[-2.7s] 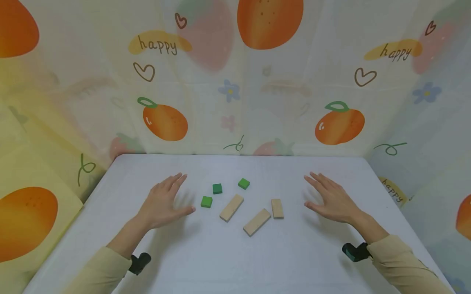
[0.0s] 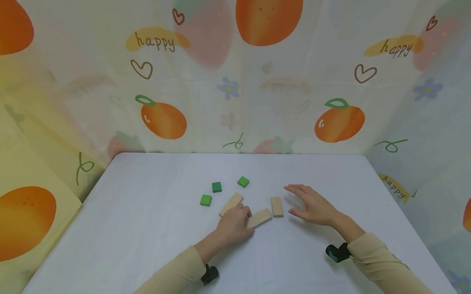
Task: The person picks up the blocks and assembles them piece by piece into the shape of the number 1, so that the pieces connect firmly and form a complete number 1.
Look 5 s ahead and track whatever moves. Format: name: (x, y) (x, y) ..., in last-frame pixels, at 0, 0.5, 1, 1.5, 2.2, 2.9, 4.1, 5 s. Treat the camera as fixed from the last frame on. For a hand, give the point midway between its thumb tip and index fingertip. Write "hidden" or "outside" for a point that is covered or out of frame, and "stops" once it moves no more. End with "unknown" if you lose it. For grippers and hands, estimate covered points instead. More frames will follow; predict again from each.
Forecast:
long wooden block: (258, 219) (255, 228) (253, 238) stops
short wooden block: (277, 207) (277, 207) (277, 207) (277, 207) (277, 207) (276, 206) (267, 208) (256, 217)
left hand: (248, 223) (243, 230) (241, 239) (241, 242) (241, 242) (236, 242) stops
right hand: (282, 199) (281, 201) (278, 201) (276, 202) (276, 205) (274, 205) (264, 208) (253, 216)

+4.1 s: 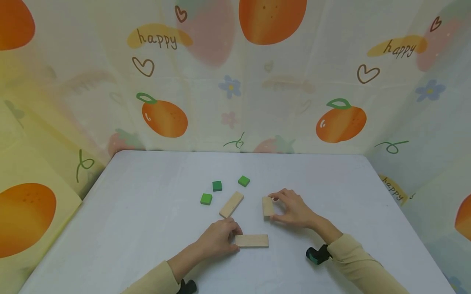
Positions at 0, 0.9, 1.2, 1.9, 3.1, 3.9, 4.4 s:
short wooden block: (268, 207) (257, 217) (253, 220) (252, 222) stops
right hand: (265, 207) (253, 216) (250, 219) (249, 221) (248, 214) (249, 216) (247, 212)

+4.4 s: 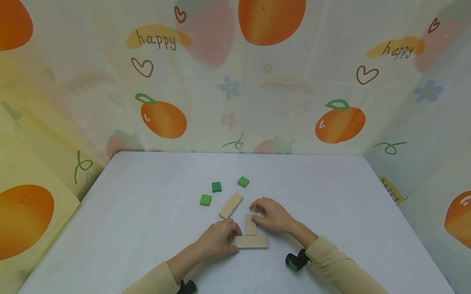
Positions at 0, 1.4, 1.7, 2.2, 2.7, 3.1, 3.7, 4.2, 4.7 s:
long wooden block: (231, 206) (231, 206) (230, 205) (230, 206) (230, 206) (231, 203) (246, 199) (254, 197) (251, 196)
right hand: (247, 213) (230, 197) (231, 198) (229, 200) (229, 202) (231, 200) (247, 201) (254, 201) (249, 200)

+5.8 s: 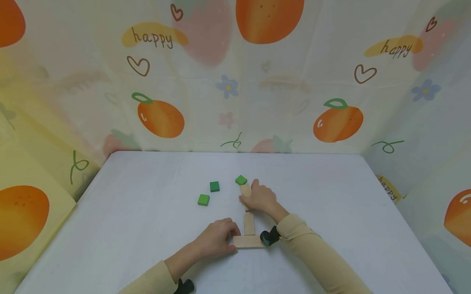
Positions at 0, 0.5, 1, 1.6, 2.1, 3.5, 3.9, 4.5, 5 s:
right hand: (243, 193) (245, 194) (244, 195) (245, 193) (245, 186) (238, 178) (242, 179) stops

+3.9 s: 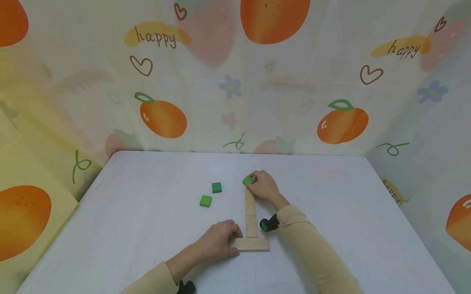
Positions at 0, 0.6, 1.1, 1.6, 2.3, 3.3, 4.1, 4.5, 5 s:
left hand: (236, 245) (236, 245) (236, 245) (236, 244) (236, 245) (236, 245) (235, 244) (230, 225) (215, 190)

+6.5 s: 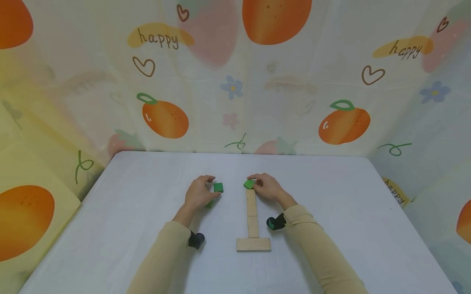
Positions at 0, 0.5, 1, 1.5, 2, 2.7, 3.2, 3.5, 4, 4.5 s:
dark green square block: (218, 188) (218, 188) (218, 187) (218, 187) (219, 184) (226, 180) (233, 180) (236, 183) (239, 185) (240, 186)
left hand: (213, 186) (215, 187) (214, 188) (215, 188) (216, 185) (223, 182) (230, 183) (233, 185) (236, 187) (237, 189)

